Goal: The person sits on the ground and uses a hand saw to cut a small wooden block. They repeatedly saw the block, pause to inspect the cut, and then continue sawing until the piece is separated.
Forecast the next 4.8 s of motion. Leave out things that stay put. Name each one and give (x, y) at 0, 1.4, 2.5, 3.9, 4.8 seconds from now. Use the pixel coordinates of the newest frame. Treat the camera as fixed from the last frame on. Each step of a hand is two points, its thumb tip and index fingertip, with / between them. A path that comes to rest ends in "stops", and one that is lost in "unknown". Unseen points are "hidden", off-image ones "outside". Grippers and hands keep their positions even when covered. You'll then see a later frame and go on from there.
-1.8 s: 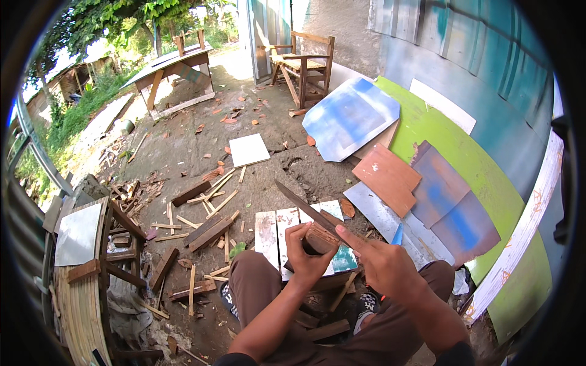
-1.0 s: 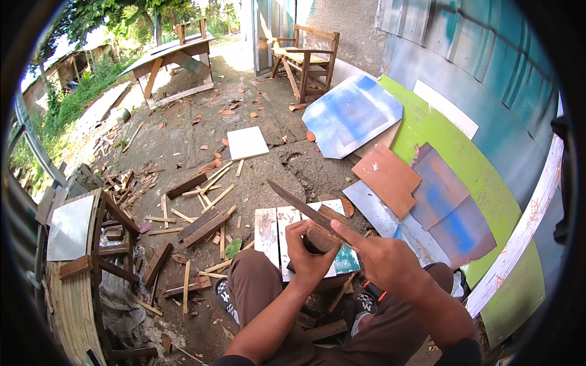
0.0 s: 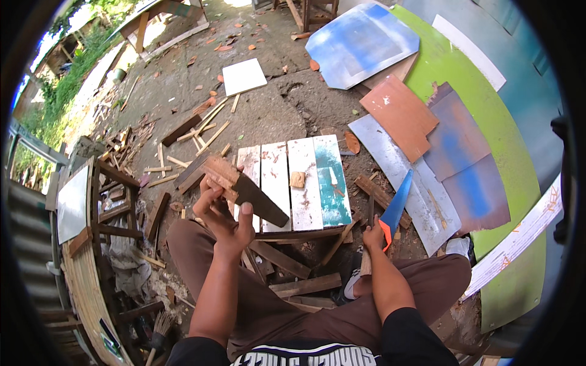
machete with wooden handle: (370, 224) (360, 228) (354, 236) stops
dark wooden block with notched end: (245, 192) (236, 202) (150, 224) (138, 217) (173, 177)
L-shaped wooden frame piece: (298, 287) (298, 287) (298, 287) (223, 279) (349, 84)
left hand: (248, 199)/(215, 188) (216, 206)/(190, 192) (132, 209)/(90, 206) (135, 201)/(106, 198) (181, 150)/(124, 139)
right hand: (369, 227)/(377, 213) (361, 245)/(363, 244) (324, 253)/(330, 254) (280, 288)/(271, 269) (411, 133)/(362, 134)

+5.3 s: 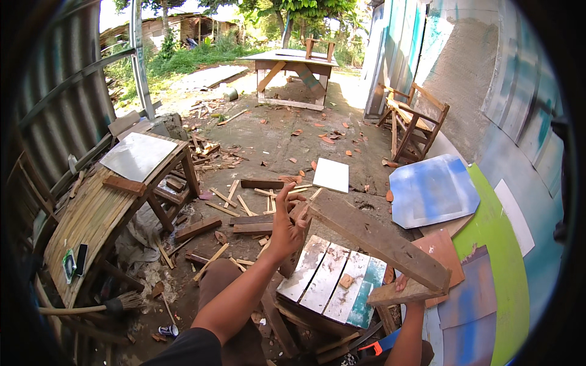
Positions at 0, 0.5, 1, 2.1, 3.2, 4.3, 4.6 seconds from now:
dark wooden block with notched end: (295, 238) (285, 239) (283, 241) (289, 248) (297, 248) (296, 257) (295, 258)
L-shaped wooden frame piece: (403, 256) (387, 248) (380, 235) (385, 241) (395, 228) (376, 219) (377, 219)
left hand: (309, 223)/(292, 183) (286, 197)/(273, 174) (287, 201)/(278, 182) (294, 204)/(286, 185) (300, 207)/(297, 189) (271, 218)/(294, 217) (273, 218)/(295, 214)
right hand: (429, 275)/(405, 283) (420, 265)/(399, 266) (420, 264)/(423, 248) (414, 268)/(419, 259) (433, 244)/(432, 234) (420, 220)/(411, 223) (422, 222)/(412, 225)

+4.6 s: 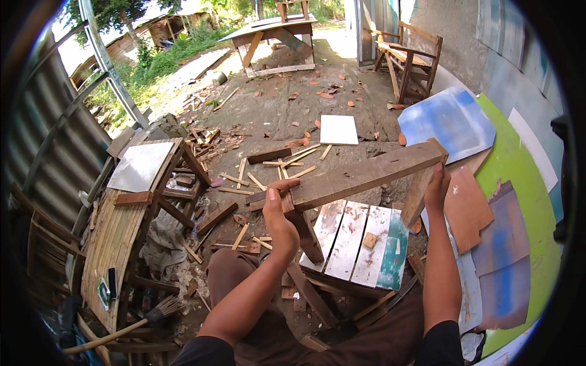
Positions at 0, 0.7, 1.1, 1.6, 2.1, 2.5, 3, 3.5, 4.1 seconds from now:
L-shaped wooden frame piece: (389, 167) (387, 165) (390, 164) (388, 163) (385, 163) (377, 167) (374, 170) (383, 163) (424, 137)
left hand: (267, 191)/(293, 182) (280, 183)/(285, 173) (289, 192)/(278, 174) (286, 188)/(277, 171) (288, 188)/(281, 172) (289, 188)/(284, 176) (261, 187)/(282, 172) (263, 181)/(284, 177) (275, 180)/(293, 176)
right hand: (438, 163)/(428, 168) (434, 160)/(425, 162) (433, 162)/(424, 164) (434, 161)/(424, 166) (440, 158)/(436, 142) (419, 146)/(428, 125) (420, 153)/(421, 128) (439, 147)/(433, 138) (474, 148)/(461, 143)

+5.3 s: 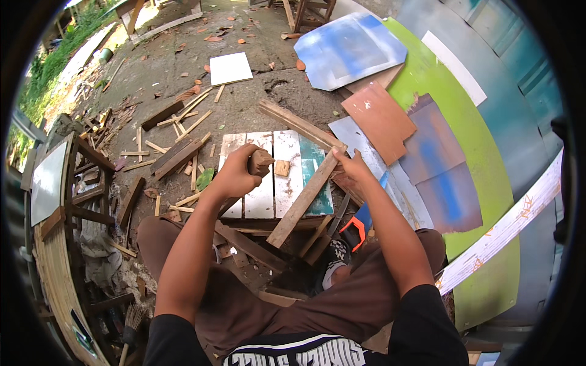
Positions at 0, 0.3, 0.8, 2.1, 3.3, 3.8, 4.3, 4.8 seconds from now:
dark wooden block with notched end: (240, 183) (250, 183) (220, 194) (227, 184) (227, 184) (227, 181) (280, 195) (282, 195)
L-shaped wooden frame piece: (322, 151) (325, 153) (325, 153) (263, 94) (193, 209) (208, 235) (208, 235) hidden
hand saw with orange handle: (361, 222) (361, 222) (366, 212) (368, 206) (316, 203) (370, 243) (395, 261) (370, 269)
left hand: (256, 177)/(260, 153) (269, 186)/(270, 162) (265, 186)/(263, 165) (243, 188)/(225, 162) (197, 218)/(194, 215) (248, 193)/(229, 166) (308, 205)/(296, 179) (328, 209)/(315, 184)
right hand: (333, 150)/(355, 151) (362, 200)/(368, 196) (339, 250)/(356, 229) (352, 223)/(371, 210) (337, 245)/(355, 215) (375, 274)/(387, 240) (404, 307)/(399, 265) (372, 315)/(376, 277)

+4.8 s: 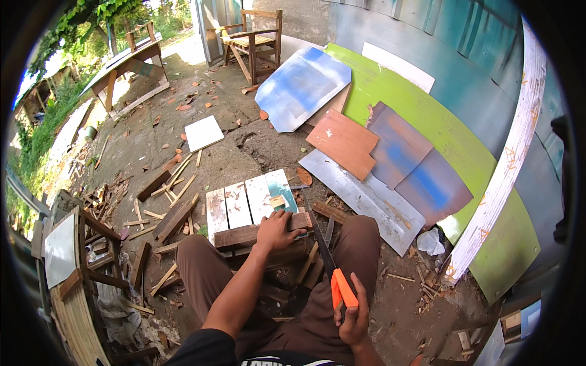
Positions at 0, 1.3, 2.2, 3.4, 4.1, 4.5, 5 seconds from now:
hand saw with orange handle: (331, 265) (332, 256) (311, 199) (309, 199) (305, 199) (329, 238) (328, 247)
right hand: (351, 306)/(352, 274) (359, 292)/(352, 265) (329, 220)/(324, 213) (327, 216)/(323, 211) (317, 212)/(322, 205) (334, 269)/(348, 241) (334, 283)/(345, 253)

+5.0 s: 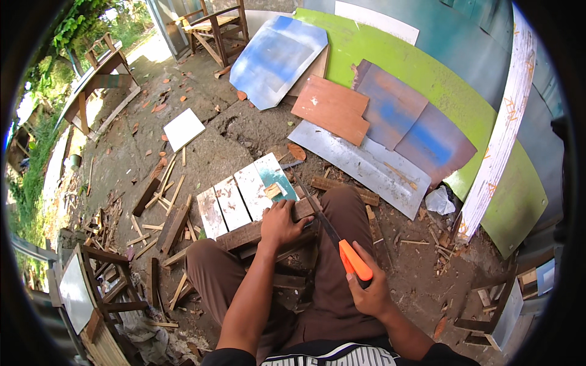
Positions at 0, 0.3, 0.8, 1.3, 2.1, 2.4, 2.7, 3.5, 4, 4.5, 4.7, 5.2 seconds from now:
hand saw with orange handle: (337, 238) (347, 262) (310, 197) (309, 194) (309, 194) (347, 254) (301, 181) (338, 249) (343, 269) (304, 209) (332, 258) (307, 180)
left hand: (310, 219)/(292, 203) (311, 221)/(293, 205) (312, 223)/(292, 207) (312, 223)/(293, 207) (312, 224)/(293, 208) (312, 226)/(293, 208) (310, 225)/(293, 207) (307, 223)/(288, 203) (303, 225)/(285, 207) stops
right hand: (350, 276)/(358, 242) (365, 307)/(372, 270) (323, 230)/(328, 198) (324, 229)/(323, 215) (323, 227)/(325, 223) (362, 288)/(361, 287) (311, 212)/(313, 206) (352, 298)/(354, 263) (364, 323)/(369, 296) (313, 261)/(318, 224) (345, 308)/(348, 276) (311, 210)/(312, 203)

